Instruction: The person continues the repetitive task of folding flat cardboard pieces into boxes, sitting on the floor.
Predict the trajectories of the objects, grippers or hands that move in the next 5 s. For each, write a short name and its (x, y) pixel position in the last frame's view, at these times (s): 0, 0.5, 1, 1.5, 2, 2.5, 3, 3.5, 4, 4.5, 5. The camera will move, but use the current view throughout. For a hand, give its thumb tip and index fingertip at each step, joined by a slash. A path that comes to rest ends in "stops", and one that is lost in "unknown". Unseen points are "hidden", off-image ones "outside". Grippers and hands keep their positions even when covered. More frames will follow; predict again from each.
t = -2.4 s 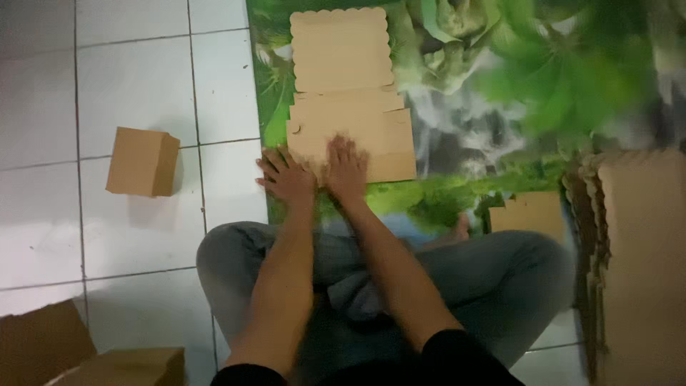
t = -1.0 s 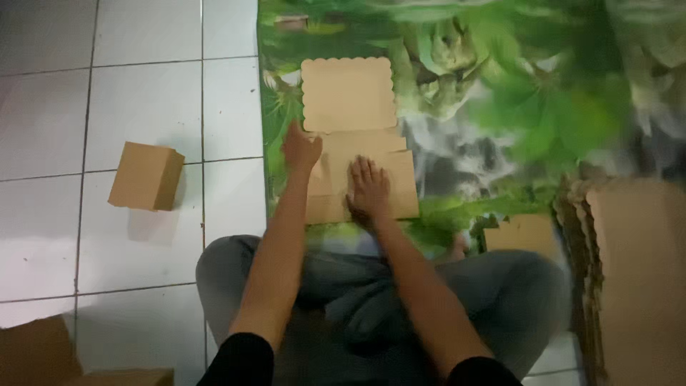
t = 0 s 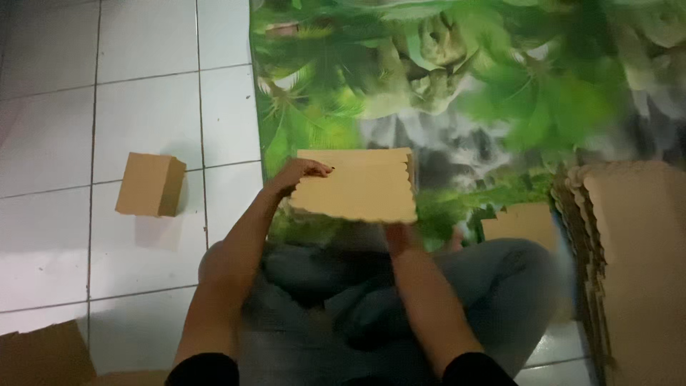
flat scalloped cardboard box blank: (356, 186) (351, 202) (345, 193) (344, 193) (342, 197) (342, 197) (341, 198) (348, 198) (347, 194) (345, 194) (343, 185)
left hand: (318, 168)/(326, 173) (325, 176)/(326, 172) (327, 185)/(309, 155) (331, 180)/(305, 155) (366, 171)/(363, 155) (305, 168)/(289, 154) (305, 170)/(288, 153) (371, 168)/(365, 151) (292, 191)/(296, 170) (298, 206)/(307, 179) (301, 184)/(310, 174)
right hand: (384, 175)/(389, 170) (359, 172)/(371, 153) (354, 163)/(372, 147) (353, 160)/(361, 145) (372, 165)/(381, 143) (372, 165)/(383, 145) (339, 166)/(342, 156) (378, 168)/(384, 147) (377, 170)/(385, 147) (384, 209)/(391, 213) (394, 180)/(392, 188)

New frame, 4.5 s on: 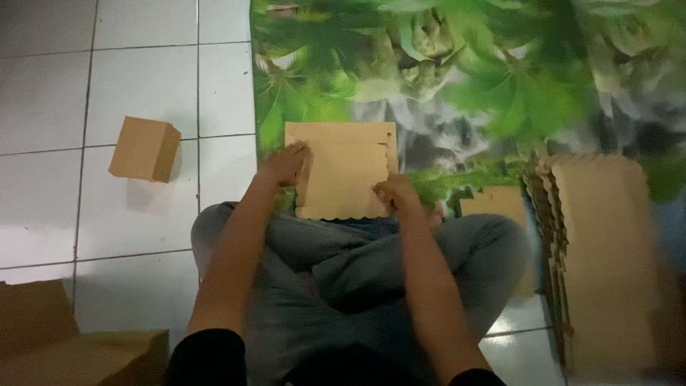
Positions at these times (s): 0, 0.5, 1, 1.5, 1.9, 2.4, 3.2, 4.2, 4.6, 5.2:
flat scalloped cardboard box blank: (342, 169) (342, 158) (338, 151) (342, 127) (345, 136) stops
left hand: (297, 179)/(307, 153) (301, 157)/(310, 148) (303, 143)/(312, 141) (306, 136)/(300, 138) (315, 131)/(311, 120) (333, 154)/(332, 143) (323, 161)/(314, 139) (334, 175)/(315, 152) (320, 175)/(307, 153) (323, 183)/(307, 150)
right hand: (379, 186)/(385, 190) (391, 155)/(389, 162) (374, 149)/(375, 141) (367, 133)/(385, 128) (365, 144)/(366, 138) (380, 148)/(379, 142) (337, 168)/(341, 150) (361, 160)/(380, 148) (315, 165)/(322, 151) (369, 156)/(383, 145)

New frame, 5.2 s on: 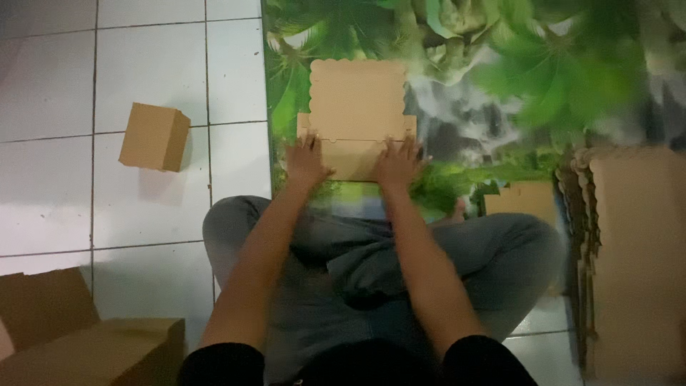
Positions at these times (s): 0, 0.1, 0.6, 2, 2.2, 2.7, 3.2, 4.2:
flat scalloped cardboard box blank: (357, 121) (358, 120) (357, 123) (370, 137) (370, 136) (373, 139) (367, 136) (370, 133)
left hand: (335, 171)/(318, 136) (334, 171)/(319, 136) (325, 165)/(318, 137) (352, 178)/(326, 151) (352, 196)/(333, 161) (349, 208)/(341, 207) (343, 195)/(334, 174) (340, 197)/(339, 177)
right hand: (385, 142)/(400, 130) (383, 143)/(394, 132) (353, 153)/(359, 141) (374, 151)/(375, 132) (355, 161)/(357, 143) (314, 156)/(315, 139) (305, 144)/(308, 125) (351, 106)/(336, 91)

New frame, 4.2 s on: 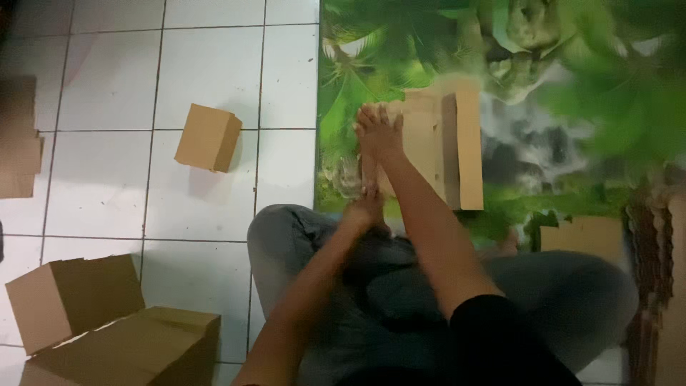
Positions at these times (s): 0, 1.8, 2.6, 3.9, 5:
flat scalloped cardboard box blank: (420, 149) (415, 149) (417, 147) (413, 147) (347, 144)
left hand: (382, 211)/(383, 191) (358, 187)/(374, 183) (362, 187)/(370, 182) (354, 178)/(345, 174) (417, 193)/(416, 164)
right hand: (402, 118)/(390, 103) (356, 174)/(355, 156) (356, 140)/(361, 119) (467, 173)/(488, 153) (439, 181)/(451, 169)

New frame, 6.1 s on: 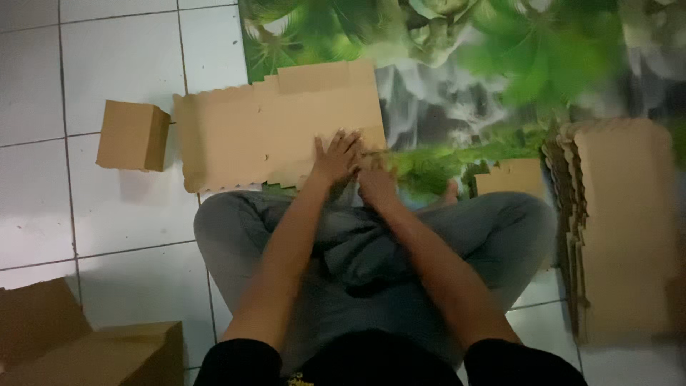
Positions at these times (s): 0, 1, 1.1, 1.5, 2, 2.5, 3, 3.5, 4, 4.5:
flat scalloped cardboard box blank: (281, 128) (286, 135) (289, 135) (287, 127) (293, 128) (307, 119) stops
left hand: (357, 165)/(360, 141) (355, 173)/(356, 145) (353, 183)/(355, 151) (328, 154)/(313, 150) (321, 149)/(295, 136) (317, 148)/(315, 153) stops
right hand: (361, 178)/(368, 162) (376, 171)/(376, 142) (380, 167)/(384, 136) (375, 163)/(382, 136) (360, 155)/(364, 133) (335, 169)/(335, 145) (376, 155)/(388, 136) (338, 167)/(342, 149) (326, 174)/(327, 158) (371, 157)/(380, 143)

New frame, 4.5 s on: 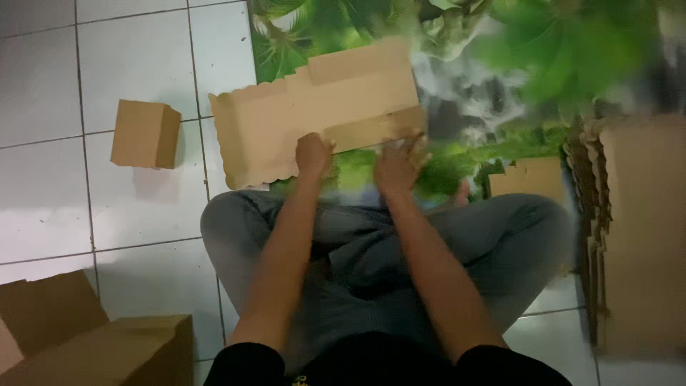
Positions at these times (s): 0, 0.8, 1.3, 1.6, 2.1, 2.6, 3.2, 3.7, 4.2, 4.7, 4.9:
flat scalloped cardboard box blank: (316, 115) (317, 115) (345, 100) (345, 100) (344, 99) (341, 98) (342, 96) (341, 97) (340, 100) (342, 100) (357, 93)
left hand: (329, 145)/(324, 150) (329, 144)/(325, 149) (345, 150)/(337, 134) (340, 155)/(336, 139) (325, 136)/(320, 135) (323, 133)/(318, 136) (324, 135)/(319, 137) (325, 135)/(320, 136) (325, 135)/(320, 140) (325, 136)/(320, 137) (333, 141)/(335, 136)
right hand: (379, 153)/(389, 139) (376, 154)/(396, 132) (365, 149)/(365, 134) (372, 150)/(368, 132) (357, 161)/(359, 135) (346, 165)/(339, 142) (349, 163)/(341, 141) (347, 159)/(348, 144) (346, 158)/(340, 142) (336, 165)/(334, 144) (350, 151)/(355, 130)

